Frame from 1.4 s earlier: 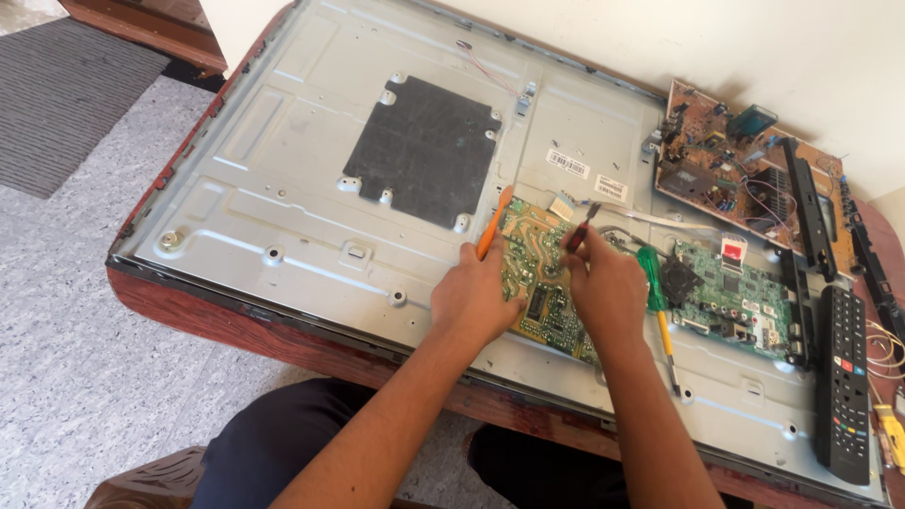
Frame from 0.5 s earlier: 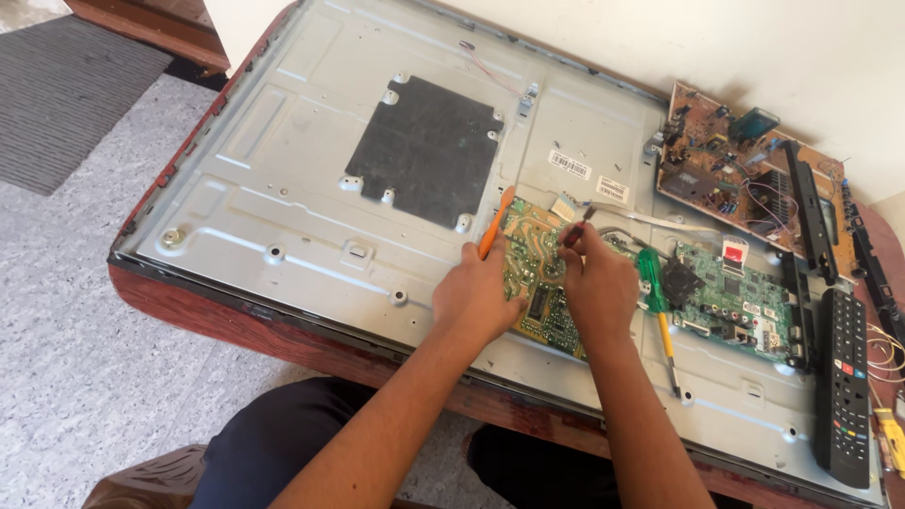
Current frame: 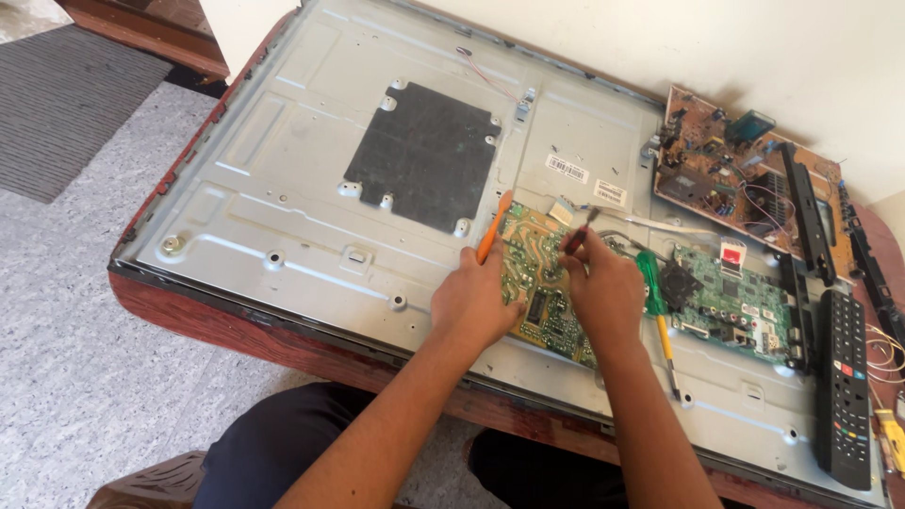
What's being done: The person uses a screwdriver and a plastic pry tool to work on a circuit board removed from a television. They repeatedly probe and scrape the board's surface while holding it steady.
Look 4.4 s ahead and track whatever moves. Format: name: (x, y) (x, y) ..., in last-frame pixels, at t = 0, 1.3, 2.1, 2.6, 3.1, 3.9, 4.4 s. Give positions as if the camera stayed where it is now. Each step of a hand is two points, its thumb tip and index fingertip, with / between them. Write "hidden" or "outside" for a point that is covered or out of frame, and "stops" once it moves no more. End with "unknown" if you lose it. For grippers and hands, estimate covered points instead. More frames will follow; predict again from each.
orange plastic tool: (493, 228) (489, 221) (533, 271) (474, 244) (527, 239) (491, 231) (490, 235)
red and black screwdriver: (577, 239) (571, 231) (678, 235) (672, 236) (622, 236) (572, 238) (565, 235)
left hand: (520, 308)/(492, 236) (520, 303)/(492, 231) (501, 284)/(514, 277) (462, 255)/(465, 248) (514, 303)/(510, 267) (528, 325)/(489, 242) (526, 327)/(489, 246)
right hand: (559, 254)/(564, 245) (561, 251)/(566, 236) (636, 248)/(652, 239) (635, 251)/(649, 242) (595, 256)/(606, 241) (560, 255)/(565, 246) (559, 249)/(564, 239)

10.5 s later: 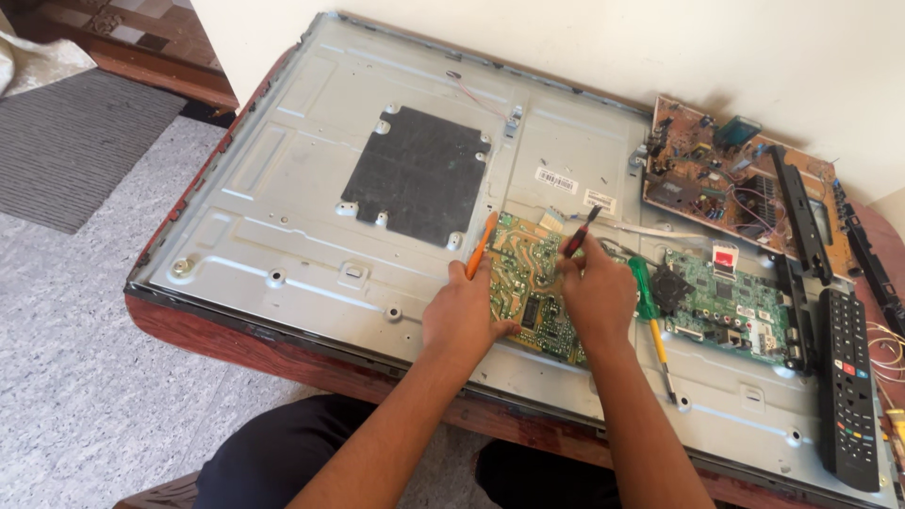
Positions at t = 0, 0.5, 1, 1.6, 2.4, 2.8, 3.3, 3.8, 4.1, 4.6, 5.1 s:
orange plastic tool: (481, 246) (487, 245) (501, 278) (481, 266) (468, 239) (476, 244) stops
red and black screwdriver: (575, 240) (601, 239) (675, 246) (672, 250) (606, 246) (577, 258) (567, 251) (562, 249) (562, 255) (563, 247) (556, 246)
left hand: (518, 335)/(481, 256) (523, 334)/(487, 254) (473, 306)/(506, 277) (447, 299)/(470, 271) (450, 278)/(469, 255) (513, 324)/(473, 261) stops
right hand: (564, 260)/(568, 249) (578, 256)/(584, 240) (632, 261)/(647, 250) (632, 262)/(645, 249) (582, 267)/(585, 253) (559, 274)/(563, 264) (551, 269)/(552, 258) (551, 269)/(553, 258) (548, 271)/(552, 259) (555, 269)/(557, 256) (550, 269)/(549, 253)

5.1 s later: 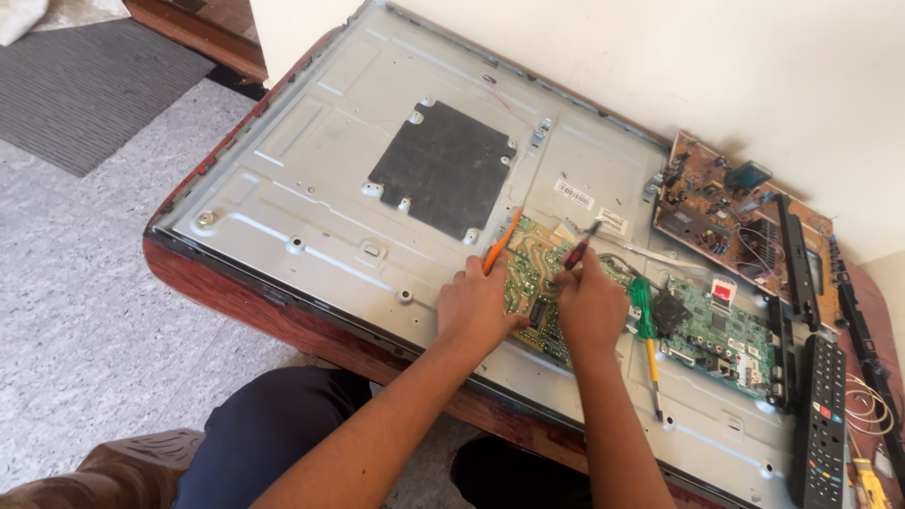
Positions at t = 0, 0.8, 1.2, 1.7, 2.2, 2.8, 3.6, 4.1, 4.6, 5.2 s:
orange plastic tool: (502, 242) (501, 240) (503, 241) (504, 239) (502, 240) (547, 261) (511, 262) (503, 230) (499, 239) (497, 237)
red and black screwdriver: (577, 252) (580, 253) (580, 253) (573, 246) (569, 248) (687, 259) (677, 258) (629, 263) (572, 252) (565, 241)
left hand: (525, 325)/(500, 254) (526, 328)/(498, 252) (526, 328)/(498, 254) (525, 328)/(500, 255) (525, 327)/(499, 254) (517, 283)/(539, 250) (470, 286)/(510, 259) (509, 283)/(504, 245) (521, 324)/(499, 257) (519, 321)/(502, 253)
right hand: (568, 273)/(569, 257) (564, 269)/(570, 259) (565, 270)/(568, 258) (564, 264)/(569, 256) (562, 266)/(568, 255) (645, 265)/(660, 255) (637, 264)/(650, 257) (593, 263)/(599, 250) (550, 258)/(557, 253) (542, 252)/(555, 245)

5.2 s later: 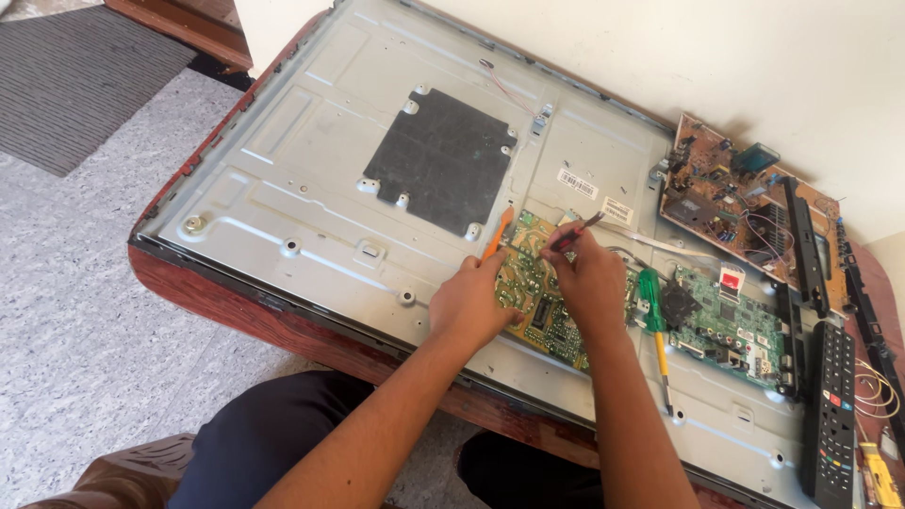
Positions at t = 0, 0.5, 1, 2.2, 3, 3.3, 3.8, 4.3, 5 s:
orange plastic tool: (496, 236) (497, 237) (498, 235) (499, 239) (497, 241) (497, 240) (503, 241) (498, 256) (511, 263)
red and black screwdriver: (567, 239) (567, 243) (559, 243) (558, 239) (566, 243) (567, 241) (579, 240) (686, 256) (681, 253)
left hand: (520, 322)/(501, 252) (529, 333)/(502, 251) (525, 333)/(500, 252) (525, 334)/(501, 253) (525, 334)/(500, 253) (523, 336)/(500, 256) (524, 326)/(504, 258) (475, 289)/(472, 288) (494, 282)/(525, 262)
right hand: (543, 251)/(556, 243) (545, 253)/(553, 245) (539, 255)/(547, 250) (543, 249)/(550, 241) (550, 248)/(553, 242) (554, 249)/(555, 244) (553, 251)/(559, 245) (643, 260)/(657, 253) (639, 258)/(655, 253)

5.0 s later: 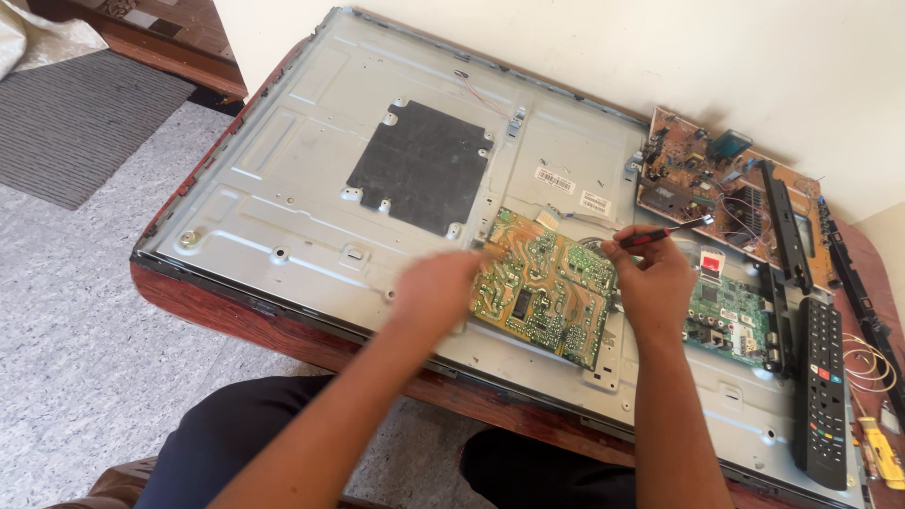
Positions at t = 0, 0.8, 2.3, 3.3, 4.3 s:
orange plastic tool: (481, 257) (471, 240) stops
red and black screwdriver: (645, 238) (576, 249) (557, 241) (567, 239) (565, 240)
left hand: (465, 276)/(496, 255) (504, 323)/(469, 253) (498, 324)/(471, 254) stops
right hand: (605, 245)/(620, 239) (554, 267)/(560, 258) (543, 255)/(548, 249) (550, 256)/(555, 247) (553, 255)/(551, 247)

